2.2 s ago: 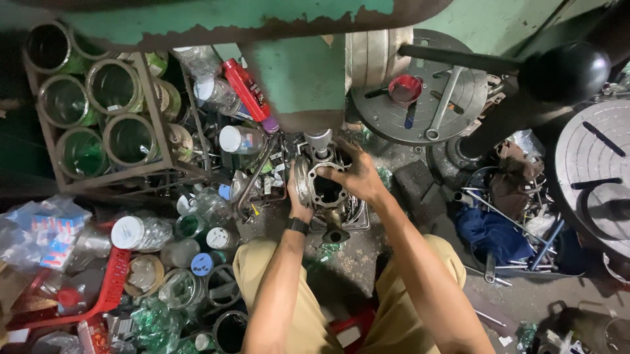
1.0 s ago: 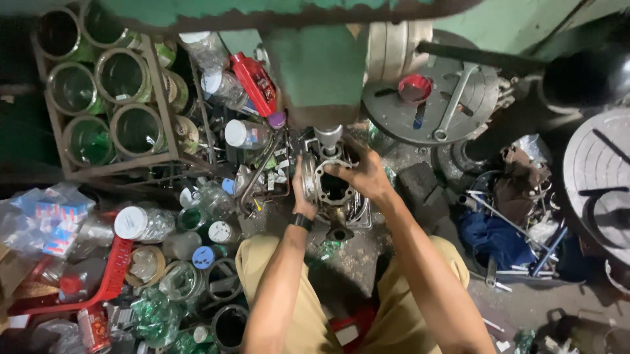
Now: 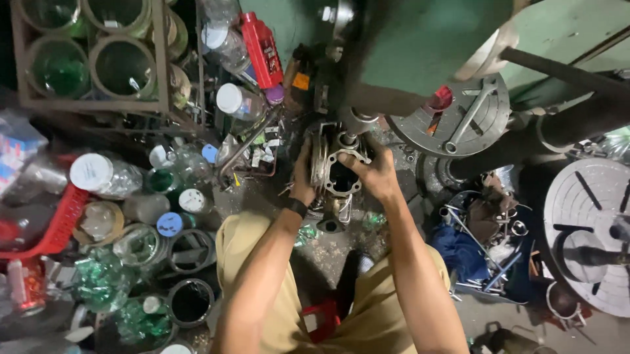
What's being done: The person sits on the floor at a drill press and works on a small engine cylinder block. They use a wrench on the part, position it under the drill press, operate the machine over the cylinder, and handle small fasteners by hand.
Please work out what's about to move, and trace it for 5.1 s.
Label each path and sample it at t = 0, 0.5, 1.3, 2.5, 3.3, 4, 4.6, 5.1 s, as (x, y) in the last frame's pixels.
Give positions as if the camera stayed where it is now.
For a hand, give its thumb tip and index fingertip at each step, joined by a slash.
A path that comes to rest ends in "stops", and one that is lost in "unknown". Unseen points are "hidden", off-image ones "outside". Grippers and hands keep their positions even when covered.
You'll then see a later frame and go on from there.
small metal engine cylinder block: (341, 176) (341, 172) (343, 171) (345, 171) (344, 167) (339, 168) (344, 167) (331, 166)
left hand: (305, 142)/(323, 139) (305, 140)/(321, 132) (310, 137)/(331, 134) (312, 135)/(330, 132) (460, 186)/(466, 165) (404, 117)/(410, 99) (401, 119)/(401, 101) (416, 125)/(415, 100)
right hand: (341, 158)/(351, 133) (338, 155)/(352, 128) (344, 154)/(354, 133) (347, 153)/(361, 127) (370, 160)/(380, 131) (350, 169)/(363, 148) (356, 169)/(372, 131) (347, 168)/(360, 138)

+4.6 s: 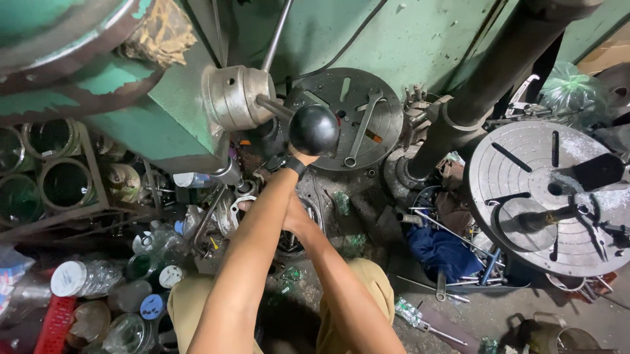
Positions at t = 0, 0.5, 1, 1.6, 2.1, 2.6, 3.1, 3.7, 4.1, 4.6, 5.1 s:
small metal engine cylinder block: (237, 211) (239, 211) (272, 220) (268, 209) stops
left hand: (326, 144)/(322, 129) (332, 147)/(323, 126) (171, 213)/(229, 194) (240, 187)/(262, 179) (236, 184)/(256, 175) (236, 185)/(255, 177) (236, 185)/(251, 175) (237, 187)/(254, 178) stops
right hand: (244, 211)/(261, 171) (250, 210)/(265, 178) (263, 197)/(268, 178) (248, 196)/(260, 171) stops

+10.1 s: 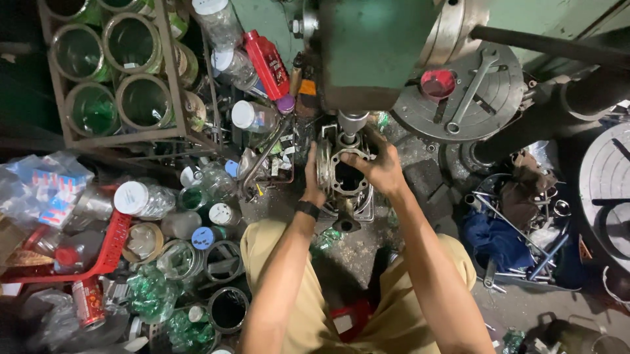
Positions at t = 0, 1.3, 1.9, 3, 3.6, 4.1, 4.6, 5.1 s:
left hand: (312, 145)/(331, 143) (312, 145)/(331, 140) (312, 145)/(330, 142) (312, 145)/(329, 144) (313, 145)/(330, 142) (312, 141)/(331, 138) (312, 145)/(329, 143) (324, 166)/(320, 158)

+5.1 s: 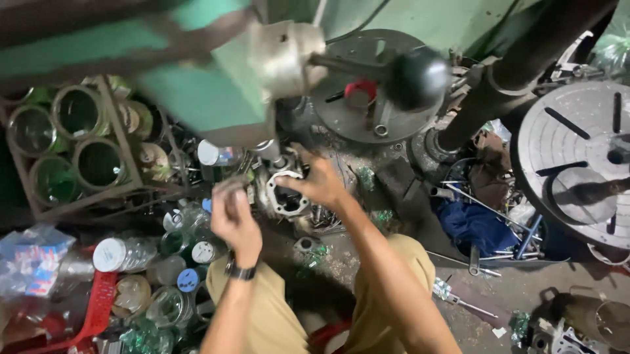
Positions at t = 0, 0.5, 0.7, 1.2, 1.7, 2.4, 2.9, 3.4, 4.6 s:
small metal engine cylinder block: (285, 195) (267, 183) (269, 188) (269, 187) (273, 187) (300, 191) (293, 190) stops
left hand: (248, 189)/(245, 182) (360, 110)/(357, 98) (355, 111)/(358, 100) (351, 113)/(354, 100) (350, 111)/(347, 102) (201, 200)/(252, 177) (265, 166)/(282, 160) (263, 167)/(280, 158) (259, 169)/(276, 162)
right hand: (281, 181)/(296, 141) (289, 179)/(291, 161) (290, 182)/(296, 160) (286, 186)/(295, 153) (280, 184)/(294, 155) (298, 177)/(308, 140) (278, 178)/(288, 151) (272, 178)/(277, 152) (271, 181)/(288, 144)

